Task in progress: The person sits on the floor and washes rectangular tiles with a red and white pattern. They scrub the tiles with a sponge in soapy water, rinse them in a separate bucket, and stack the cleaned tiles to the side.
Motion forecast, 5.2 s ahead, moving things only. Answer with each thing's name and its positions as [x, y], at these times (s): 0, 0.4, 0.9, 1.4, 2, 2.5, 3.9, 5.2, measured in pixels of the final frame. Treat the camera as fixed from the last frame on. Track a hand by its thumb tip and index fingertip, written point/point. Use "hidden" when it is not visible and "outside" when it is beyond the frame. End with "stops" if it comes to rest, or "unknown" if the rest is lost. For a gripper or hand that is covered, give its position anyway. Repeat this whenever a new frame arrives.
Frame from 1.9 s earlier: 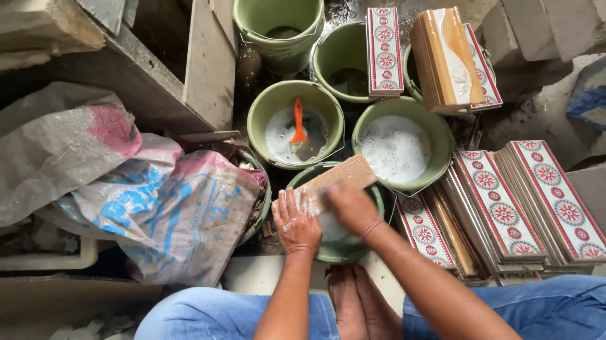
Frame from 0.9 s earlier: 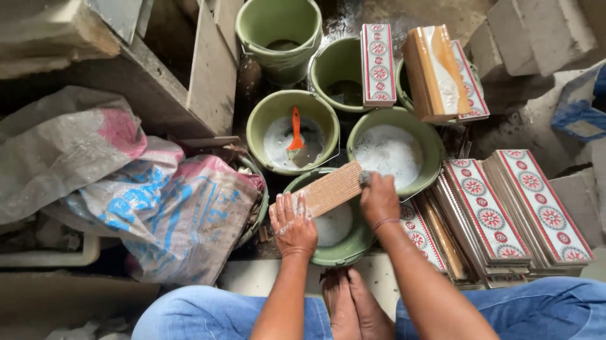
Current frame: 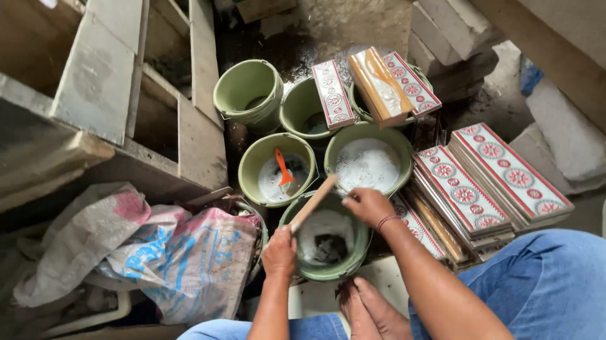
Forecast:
red and white patterned tile: [312, 205] [318, 184] [331, 157] [330, 158] [332, 159] [332, 159] [330, 168] [327, 166]
left hand: [294, 239]/[291, 230] [311, 202]/[307, 187] [317, 150]/[314, 151] [313, 145]/[317, 151] [311, 147]/[314, 149] [312, 146]/[315, 149] [317, 167]/[316, 167] [305, 153]/[308, 162]
right hand: [345, 201]/[347, 198] [368, 164]/[369, 164] [378, 159]/[379, 169] [377, 161]/[377, 177] [357, 148]/[346, 156] [347, 146]/[337, 155] [352, 144]/[347, 151] [347, 147]/[349, 152]

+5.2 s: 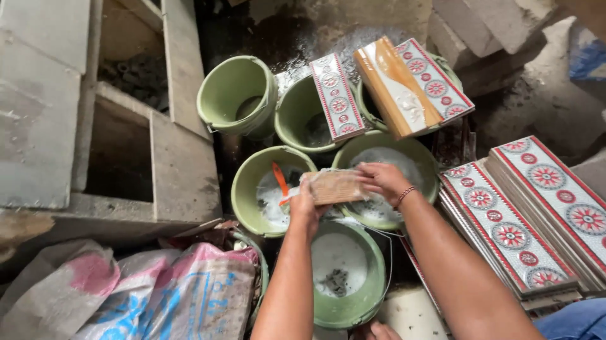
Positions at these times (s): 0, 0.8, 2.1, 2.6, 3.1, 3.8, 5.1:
red and white patterned tile: [334, 187] [354, 197] [349, 162] [347, 144] [335, 115] [332, 96] [333, 101]
left hand: [307, 175]/[311, 182] [346, 209]/[360, 199] [341, 186]/[340, 184] [343, 165]/[343, 163] [326, 163]/[319, 152] [334, 194]/[317, 177] [312, 273]/[305, 253]
right hand: [357, 164]/[359, 166] [363, 171]/[350, 192] [361, 198]/[364, 199] [352, 181]/[347, 165] [353, 154]/[340, 139] [352, 127]/[338, 118] [439, 215]/[435, 179]

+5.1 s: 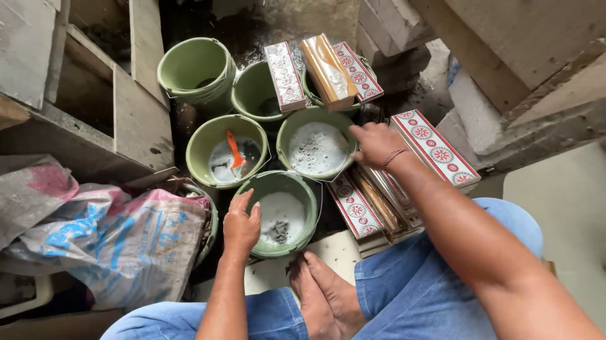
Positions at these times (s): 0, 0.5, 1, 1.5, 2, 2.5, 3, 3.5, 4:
stack of red and white patterned tiles: [353, 206] [353, 206] [353, 206] [353, 206] [353, 206] [350, 201] [359, 204] [348, 213] [353, 222]
left hand: [257, 206]/[252, 191] [262, 204]/[256, 188] [269, 208]/[265, 193] [277, 210]/[274, 195] [276, 210]/[274, 196] [334, 208]/[341, 220] [354, 198]/[363, 206] [353, 199]/[354, 218] [353, 213]/[353, 229]
right hand: [355, 157]/[353, 131] [360, 178]/[368, 174] [343, 229]/[350, 201] [348, 226]/[345, 211] [350, 222]/[344, 208] [352, 216]/[349, 202] [345, 229]/[348, 218] [341, 202]/[351, 193] [351, 200]/[371, 208]

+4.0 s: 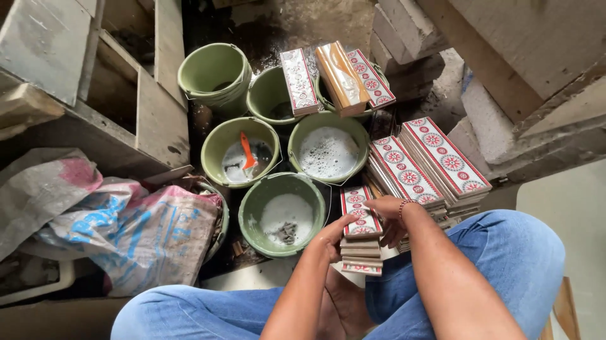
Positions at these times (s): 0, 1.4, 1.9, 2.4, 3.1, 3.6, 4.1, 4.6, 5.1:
stack of red and white patterned tiles: [360, 225] [209, 97] [212, 104] [219, 111] [220, 111] [211, 115] [198, 115] stops
red and white patterned tile: hidden hidden hidden hidden [237, 117] [238, 127] [241, 120] [243, 127] [247, 136]
left hand: [361, 217]/[360, 232] [241, 142]/[214, 135] [235, 138]/[210, 136] [237, 152]/[215, 141] [225, 123]/[216, 109] [200, 136]/[192, 133] [241, 156]/[237, 145] [225, 99]/[223, 88] [234, 115]/[233, 112]
right hand: [359, 203]/[379, 212] [213, 135]/[225, 106] [218, 140]/[224, 113] [226, 144]/[233, 120] [239, 129]/[231, 98] [238, 118]/[231, 99] [248, 137]/[253, 125] [245, 150]/[244, 139] [247, 165]/[250, 162]

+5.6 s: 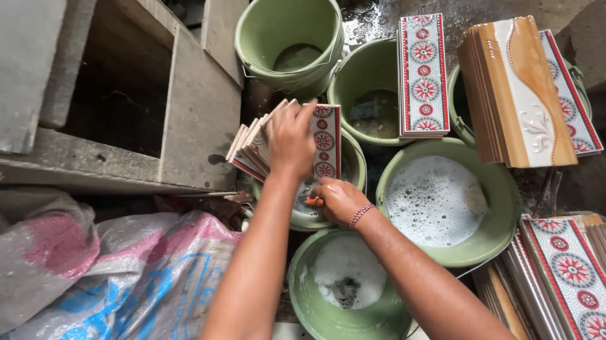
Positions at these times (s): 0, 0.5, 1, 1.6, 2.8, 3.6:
orange-handled brush: [313, 200] [311, 130] [322, 181] [323, 196] [319, 170] [309, 178]
red and white patterned tile: [325, 144] [316, 149] [316, 149] [316, 149] [315, 141] [313, 161]
left hand: [305, 126]/[315, 105] [314, 203]/[311, 193] [309, 204]/[310, 200] [310, 203]/[310, 199] [312, 204]/[310, 199] [290, 189]/[302, 170]
right hand: [317, 202]/[316, 202] [320, 143]/[316, 136] [329, 182]/[323, 183] [331, 199]/[324, 196] [326, 123]/[319, 119] [314, 169]/[319, 164]

